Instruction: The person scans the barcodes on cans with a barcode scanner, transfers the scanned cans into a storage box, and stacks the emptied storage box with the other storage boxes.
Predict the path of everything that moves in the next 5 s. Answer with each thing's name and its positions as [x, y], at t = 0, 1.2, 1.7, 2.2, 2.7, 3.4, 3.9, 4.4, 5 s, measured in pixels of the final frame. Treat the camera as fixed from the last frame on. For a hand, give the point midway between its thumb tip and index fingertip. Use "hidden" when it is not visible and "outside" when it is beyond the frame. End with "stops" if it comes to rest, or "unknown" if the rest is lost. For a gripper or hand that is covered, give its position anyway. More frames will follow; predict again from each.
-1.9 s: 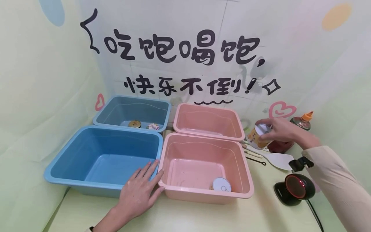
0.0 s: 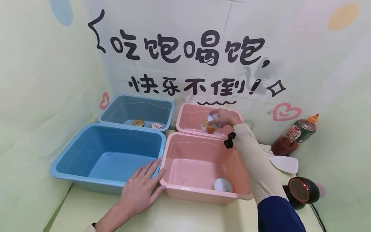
yellow-labelled can with silver lid: [211, 124] [208, 129] [207, 130] [209, 131] [209, 132] hidden hidden hidden hidden
right hand: [210, 121] [205, 132] [205, 131] [208, 132] [208, 133] [211, 132] [211, 125] [213, 121] [210, 140]

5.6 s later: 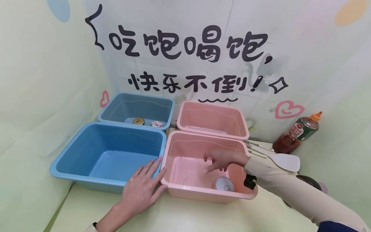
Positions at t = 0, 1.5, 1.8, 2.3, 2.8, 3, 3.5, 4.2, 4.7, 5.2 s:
yellow-labelled can with silver lid: [224, 185] [224, 185] [224, 185] [219, 181] [212, 172] [211, 170] [208, 158] [219, 152] [238, 146] [267, 151]
right hand: [207, 169] [217, 188] [216, 189] [213, 182] [209, 171] [208, 169] [208, 158] [221, 151] [242, 145] [271, 148]

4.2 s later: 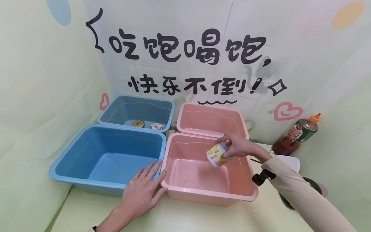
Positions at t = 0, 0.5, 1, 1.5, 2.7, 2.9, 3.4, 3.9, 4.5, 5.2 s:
yellow-labelled can with silver lid: [219, 154] [238, 148] [267, 152] [277, 168] [281, 181] [280, 177] [277, 149] [239, 123] [210, 121] [197, 123]
right hand: [221, 153] [242, 146] [270, 149] [279, 167] [281, 180] [280, 176] [276, 146] [238, 120] [207, 116] [193, 122]

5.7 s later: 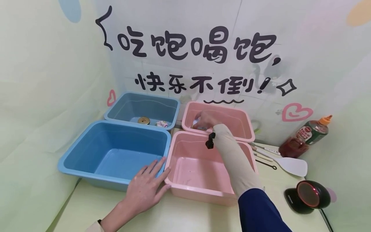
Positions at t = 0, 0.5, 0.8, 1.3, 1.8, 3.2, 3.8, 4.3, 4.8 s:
right hand: [194, 125] [193, 127] [194, 128] [195, 129] [198, 129] [202, 120] [232, 131] [251, 153] [251, 158]

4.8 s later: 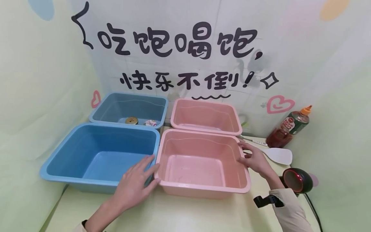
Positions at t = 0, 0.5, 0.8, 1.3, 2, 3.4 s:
large pink plastic storage box: [201, 164] [201, 164] [202, 164] [206, 165] [207, 166] [202, 152]
left hand: [160, 172] [166, 152] [171, 153] [176, 153] [169, 150] [149, 129]
right hand: [238, 152] [239, 152] [239, 152] [244, 155] [245, 157] [260, 136]

